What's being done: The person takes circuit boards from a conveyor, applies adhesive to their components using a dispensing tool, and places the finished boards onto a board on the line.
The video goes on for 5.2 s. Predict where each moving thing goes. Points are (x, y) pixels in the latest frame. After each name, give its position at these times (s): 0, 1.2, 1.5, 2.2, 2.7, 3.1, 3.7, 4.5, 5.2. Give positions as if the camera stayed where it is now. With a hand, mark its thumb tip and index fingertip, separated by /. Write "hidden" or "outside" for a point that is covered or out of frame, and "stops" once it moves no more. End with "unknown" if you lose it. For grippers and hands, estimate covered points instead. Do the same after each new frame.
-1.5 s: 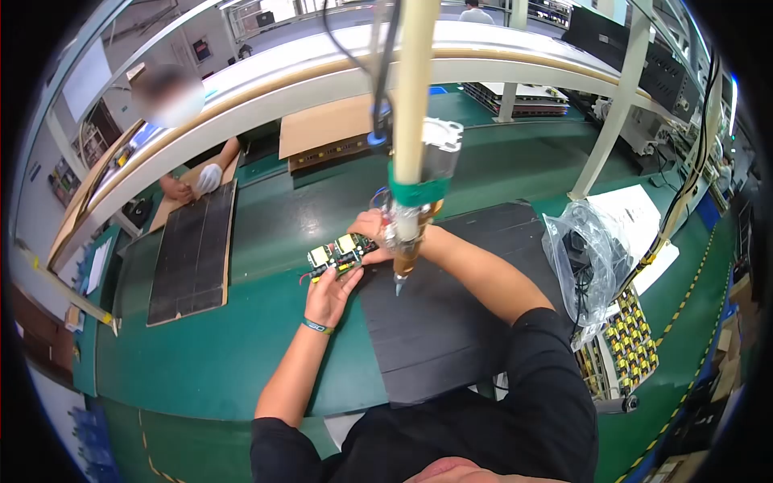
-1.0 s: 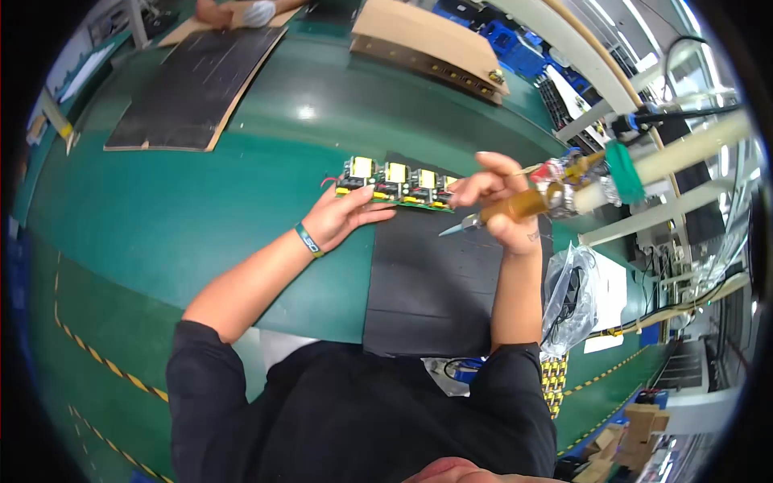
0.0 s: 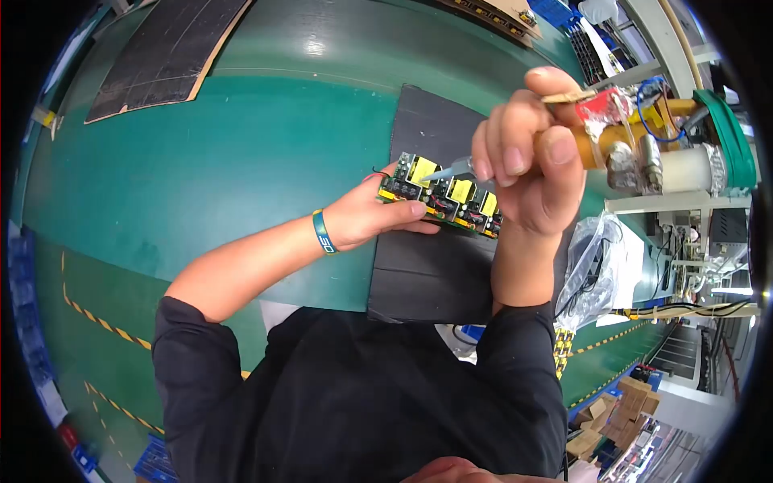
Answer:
green circuit board strip with yellow transformers: (447, 197) (450, 202) (451, 203) (452, 186) (450, 188) (448, 188) (453, 181) (452, 182) hidden
adhesive dispensing tool with green tape and blue nozzle: (640, 142) (592, 120) (585, 108) (585, 106) (567, 97) (564, 95) (600, 112) (583, 93) (578, 84)
right hand: (566, 139)/(524, 55) (516, 109)/(501, 77) (521, 103)/(500, 64) (531, 109)/(510, 69) (525, 107)/(513, 80) (518, 104)/(509, 80) (551, 109)/(534, 67) (541, 96)/(528, 68) (547, 89)/(537, 72)

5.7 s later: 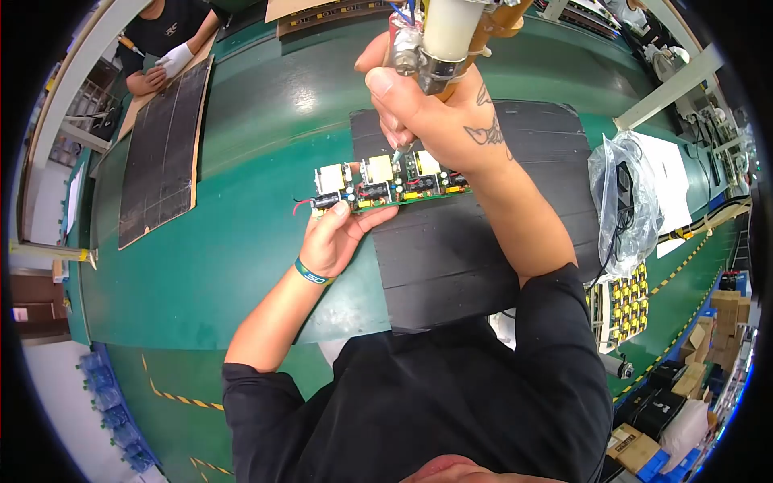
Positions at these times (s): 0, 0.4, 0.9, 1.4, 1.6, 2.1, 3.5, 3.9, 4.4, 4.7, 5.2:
green circuit board strip with yellow transformers: hidden (394, 182) (384, 171) (384, 173) (387, 175) (389, 172) hidden (377, 164) (374, 162) (364, 157) (366, 160)
adhesive dispensing tool with green tape and blue nozzle: (449, 33) (451, 29) (484, 15) (460, 21) (458, 19) (464, 9) (450, 7) (449, 8) (480, 0) stops
right hand: (367, 80)/(362, 68) (370, 76)/(359, 63) (387, 63)/(370, 48) (379, 66)/(375, 61) (384, 57)/(375, 54) (399, 48)/(382, 37) (396, 45)/(401, 59) (396, 47)/(401, 58) (418, 36)/(404, 29) (417, 37)/(407, 32) (416, 36)/(414, 45)

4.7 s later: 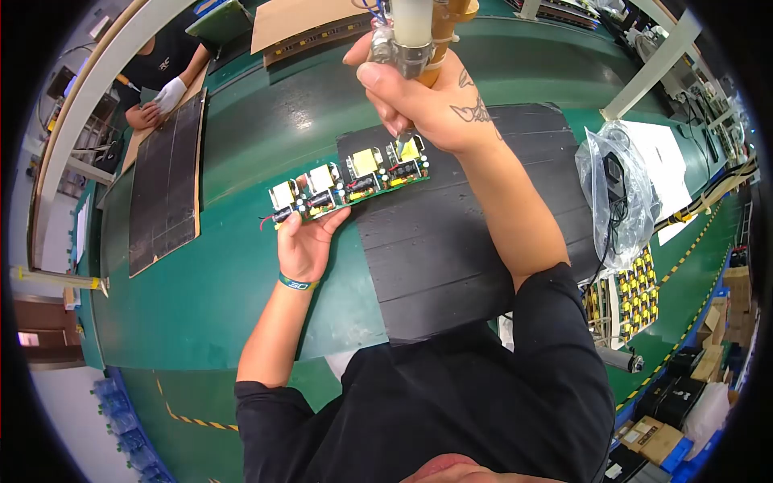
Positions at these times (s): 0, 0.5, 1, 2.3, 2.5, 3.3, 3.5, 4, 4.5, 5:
adhesive dispensing tool with green tape and blue nozzle: (418, 22) (417, 24) (414, 19) (428, 9) (427, 10) (427, 20) (433, 15) (440, 13) (406, 40) (413, 32)
right hand: (361, 69)/(355, 63) (360, 68)/(364, 75) (365, 64)/(357, 61) (380, 49)/(387, 64) (381, 51)/(381, 59) (354, 75)/(347, 69) (360, 71)/(354, 67) (361, 68)/(350, 56) (325, 105)/(318, 93) (332, 97)/(324, 84)

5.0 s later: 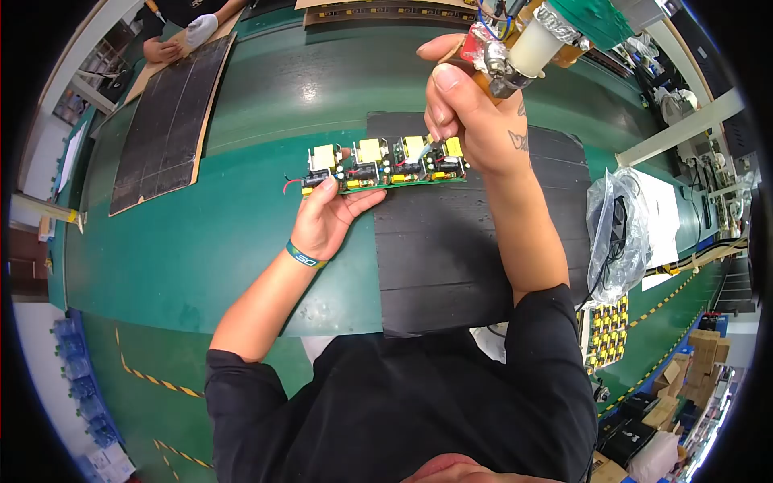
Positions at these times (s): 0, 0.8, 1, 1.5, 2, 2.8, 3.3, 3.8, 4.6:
green circuit board strip with yellow transformers: (386, 164) (298, 195) (277, 200) (276, 221) (307, 233) (234, 255) (236, 96) (165, 83) outside
adhesive dispensing tool with green tape and blue nozzle: (533, 43) (521, 70) (527, 64) (535, 64) (538, 81) (553, 65) (527, 35) (533, 56) (463, 47)
left hand: (329, 175)/(350, 150) (362, 191)/(384, 175) (358, 189)/(378, 169) (371, 195)/(385, 177) (391, 216)/(394, 185) (350, 182)/(370, 163) (217, 116)/(232, 105) (163, 107)/(172, 98) (325, 109)/(325, 108)
right hand: (434, 70)/(420, 53) (393, 103)/(380, 86) (400, 98)/(386, 78) (398, 99)/(381, 74) (378, 129)/(359, 98) (427, 91)/(403, 59) (449, 64)/(433, 42) (437, 63)/(432, 47) (459, 113)/(417, 59)

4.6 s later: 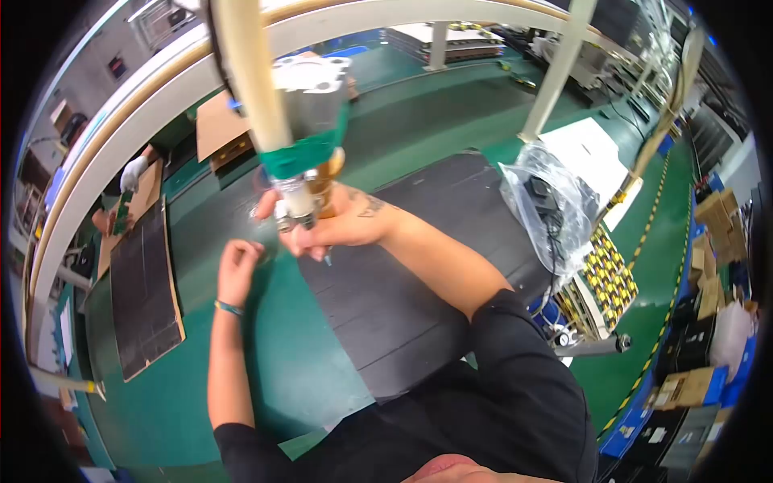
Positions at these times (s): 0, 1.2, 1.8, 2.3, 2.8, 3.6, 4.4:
adhesive dispensing tool with green tape and blue nozzle: (302, 169) (330, 202) stops
left hand: (251, 250)/(251, 248) (321, 279)/(319, 257) stops
right hand: (296, 247)/(265, 214) (354, 227)/(350, 201) stops

